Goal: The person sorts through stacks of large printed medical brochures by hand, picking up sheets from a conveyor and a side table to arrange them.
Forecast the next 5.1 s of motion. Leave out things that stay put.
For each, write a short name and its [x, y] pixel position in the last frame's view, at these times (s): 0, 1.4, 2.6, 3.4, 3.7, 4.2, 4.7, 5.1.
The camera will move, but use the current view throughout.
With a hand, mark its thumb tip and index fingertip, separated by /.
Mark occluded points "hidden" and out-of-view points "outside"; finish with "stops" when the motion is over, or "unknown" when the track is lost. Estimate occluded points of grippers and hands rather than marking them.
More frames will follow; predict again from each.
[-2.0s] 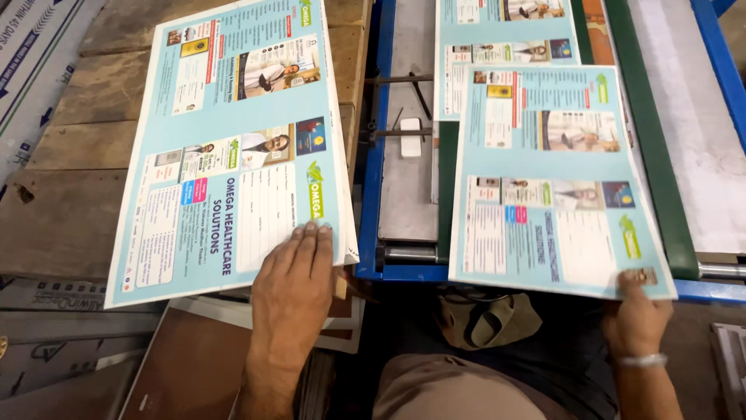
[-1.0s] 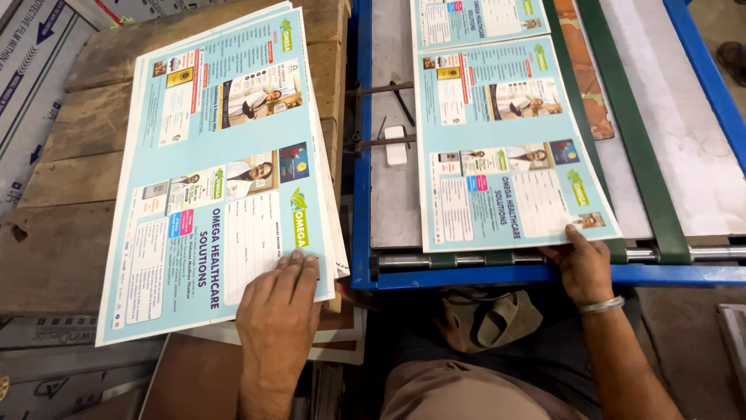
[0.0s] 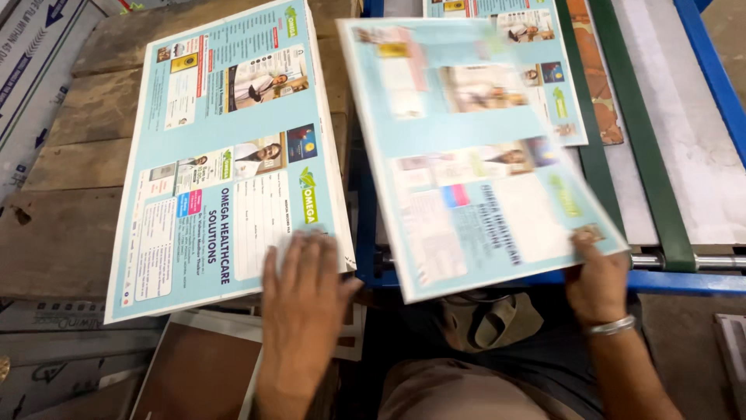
light blue Omega brochure sheet: [472, 152] [501, 8] [501, 8] [501, 8] [501, 8] [501, 8] hidden hidden
light blue Omega brochure sheet: [227, 152] [229, 146] [534, 171] [525, 150] [516, 120] outside stops
light blue Omega brochure sheet: hidden hidden [231, 145] [239, 142] [237, 143] [318, 152] [495, 141] [529, 182]
light blue Omega brochure sheet: hidden hidden hidden hidden hidden [162, 171] [162, 171] [236, 141]
left hand: [357, 283]/[334, 239] [323, 283]/[318, 247] [329, 264]/[328, 231] [323, 262]/[319, 241] [328, 281]/[318, 244] [385, 274]/[384, 241] [336, 270]/[322, 230] [323, 255]/[318, 230]
right hand: [577, 234]/[580, 231] [577, 231]/[565, 227] [614, 262]/[620, 251] [593, 237]/[594, 231] [571, 223]/[560, 220] [490, 270]/[466, 248] [578, 230]/[585, 230] [604, 292]/[610, 282]

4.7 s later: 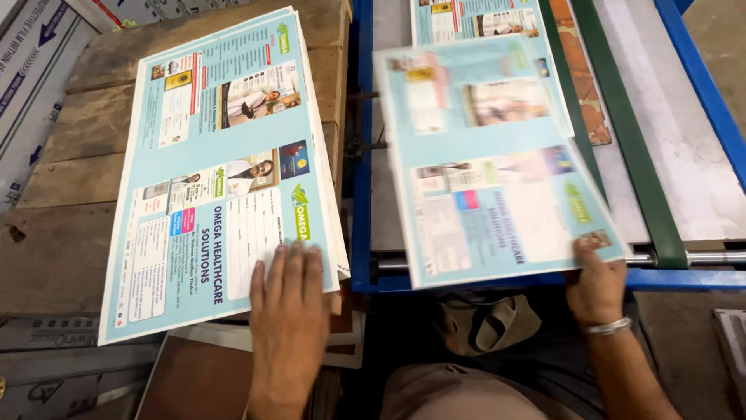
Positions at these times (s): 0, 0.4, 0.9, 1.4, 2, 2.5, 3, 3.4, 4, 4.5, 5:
light blue Omega brochure sheet: [490, 157] [525, 198] [521, 170] [487, 36] [487, 36] [487, 36] [487, 36] [487, 36] [487, 36] hidden hidden
light blue Omega brochure sheet: [221, 163] [230, 164] [238, 173] [231, 174] [351, 188] [532, 177] [524, 198] [517, 153] [482, 33] stops
light blue Omega brochure sheet: hidden hidden hidden hidden [180, 173] [180, 173] [232, 163] [229, 164] [270, 174] [484, 156] [526, 213]
light blue Omega brochure sheet: hidden hidden hidden hidden hidden hidden hidden hidden [146, 197] [146, 197] [229, 161]
left hand: [333, 289]/[318, 249] [320, 273]/[315, 249] [321, 278]/[317, 252] [312, 293]/[313, 256] [454, 331]/[426, 264] [328, 278]/[309, 238] [317, 267]/[313, 252] [316, 271]/[315, 252] [340, 285]/[335, 239] [360, 293]/[329, 245] [318, 267]/[311, 248]
right hand: [579, 240]/[586, 240] [608, 302]/[614, 292] [589, 258]/[592, 250] [563, 240]/[548, 239] [481, 272]/[465, 268] [629, 263]/[629, 255] [619, 300]/[616, 293] [594, 236]/[588, 231] [514, 278]/[490, 260] [576, 241]/[581, 229] [603, 313]/[607, 301]

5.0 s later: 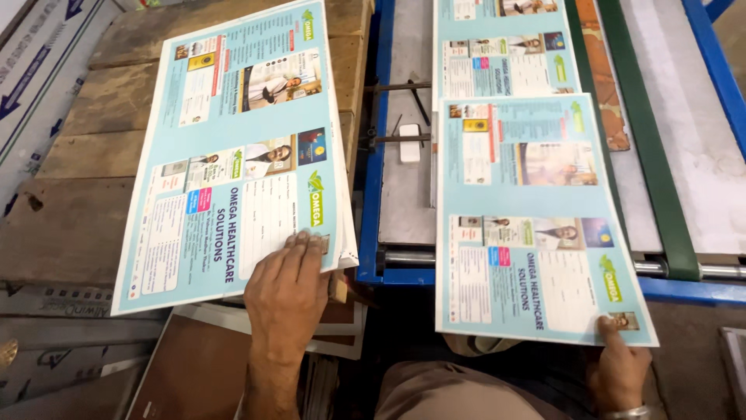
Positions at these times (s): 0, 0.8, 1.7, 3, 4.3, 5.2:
light blue Omega brochure sheet: [532, 212] [520, 143] [516, 68] [516, 68] hidden hidden
light blue Omega brochure sheet: [233, 149] [238, 147] [402, 154] [526, 148] [503, 29] [503, 29]
light blue Omega brochure sheet: hidden hidden [210, 152] [240, 147] [544, 172] [526, 156]
left hand: [320, 260]/[313, 240] [330, 273]/[320, 242] [452, 312]/[428, 255] [334, 271]/[327, 243] [330, 259]/[323, 230] [333, 266]/[328, 239]
right hand: [604, 316]/[608, 304] [581, 224]/[579, 217] [503, 249]/[497, 238] [584, 240]/[580, 232] [617, 265]/[624, 253] [592, 242]/[595, 233]

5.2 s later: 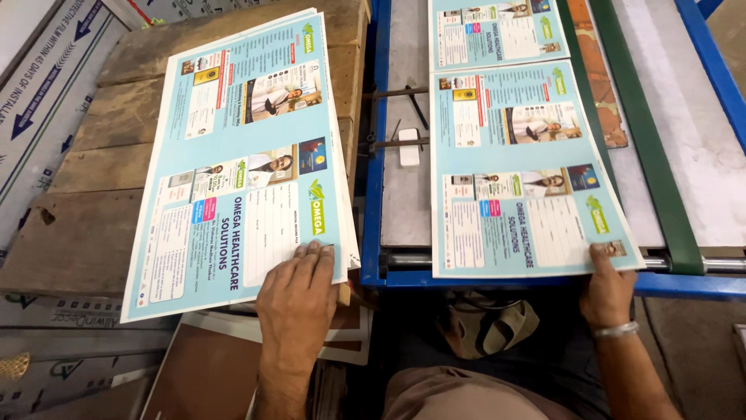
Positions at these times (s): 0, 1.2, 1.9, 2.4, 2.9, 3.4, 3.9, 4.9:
light blue Omega brochure sheet: [522, 163] [489, 30] [489, 30] [489, 30] [489, 30] hidden hidden hidden
light blue Omega brochure sheet: [239, 157] [488, 161] [530, 206] [516, 150] [498, 98] stops
light blue Omega brochure sheet: hidden [233, 157] [241, 157] [233, 157] [237, 164] [431, 172] [530, 200] [479, 33]
left hand: [333, 274]/[327, 248] [367, 285]/[344, 243] [330, 267]/[324, 244] [329, 274]/[324, 247] [306, 262]/[314, 233] [403, 299]/[379, 252] [328, 268]/[327, 241] [331, 280]/[329, 246]
right hand: [594, 246]/[596, 238] [585, 248]/[589, 245] [610, 313]/[610, 308] [594, 232]/[591, 225] [541, 264]/[520, 252] [552, 244]/[552, 240] [625, 302]/[628, 293] [583, 246]/[569, 242]

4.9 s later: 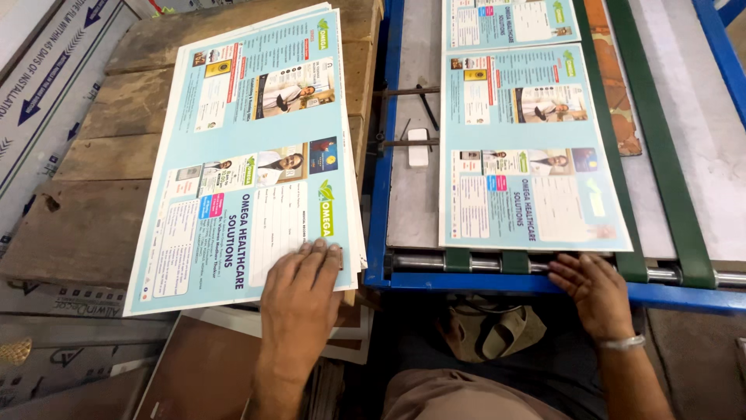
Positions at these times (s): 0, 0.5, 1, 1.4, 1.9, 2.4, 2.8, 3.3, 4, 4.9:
light blue Omega brochure sheet: [247, 154] [335, 179] [514, 168] [540, 225] [539, 177] [515, 28] stops
light blue Omega brochure sheet: hidden [183, 168] [183, 168] [249, 151] [249, 154] [241, 154] [324, 173] [521, 171] [542, 200] [516, 17]
light blue Omega brochure sheet: hidden hidden hidden hidden hidden hidden [175, 167] [175, 167] [251, 151] [236, 157]
left hand: [335, 282]/[335, 248] [428, 292]/[426, 256] [346, 276]/[337, 238] [338, 266]/[336, 245] [340, 272]/[337, 251] [318, 286]/[318, 250] [413, 288]/[405, 245] [350, 277]/[341, 239] [335, 271]/[327, 238] [270, 266]/[270, 231]
right hand: [587, 257]/[573, 252] [491, 300]/[467, 270] [609, 264]/[616, 252] [625, 334]/[631, 323] [606, 273]/[611, 264] [581, 263]/[566, 258] [490, 301]/[466, 277] [610, 262]/[614, 255] [610, 309]/[606, 311] [569, 264]/[553, 257]

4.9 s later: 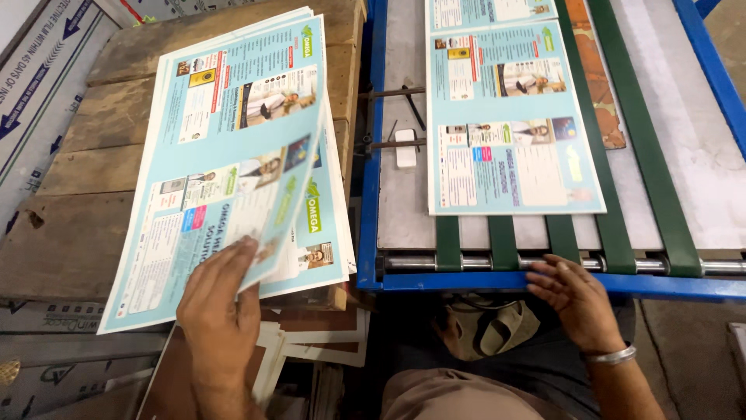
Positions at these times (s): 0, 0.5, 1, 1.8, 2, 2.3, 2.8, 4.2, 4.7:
light blue Omega brochure sheet: [221, 169] [405, 169] [541, 200] [519, 152] [508, 122] stops
light blue Omega brochure sheet: [315, 222] [315, 222] [238, 162] [240, 163] [236, 164] [247, 163] [429, 177] [515, 143] [507, 101]
left hand: [260, 277]/[259, 242] [436, 319]/[414, 264] [328, 271]/[328, 247] [317, 284]/[320, 252] [316, 290]/[318, 253] [298, 273]/[298, 235] [402, 306]/[378, 256] [335, 282]/[325, 249] [275, 262]/[273, 230]
right hand: [562, 263]/[546, 255] [517, 260]/[509, 248] [623, 300]/[627, 288] [588, 237]/[585, 230] [570, 241]/[558, 237] [526, 267]/[506, 253] [546, 250]/[545, 240] [581, 239]/[571, 234] [530, 261]/[513, 249]

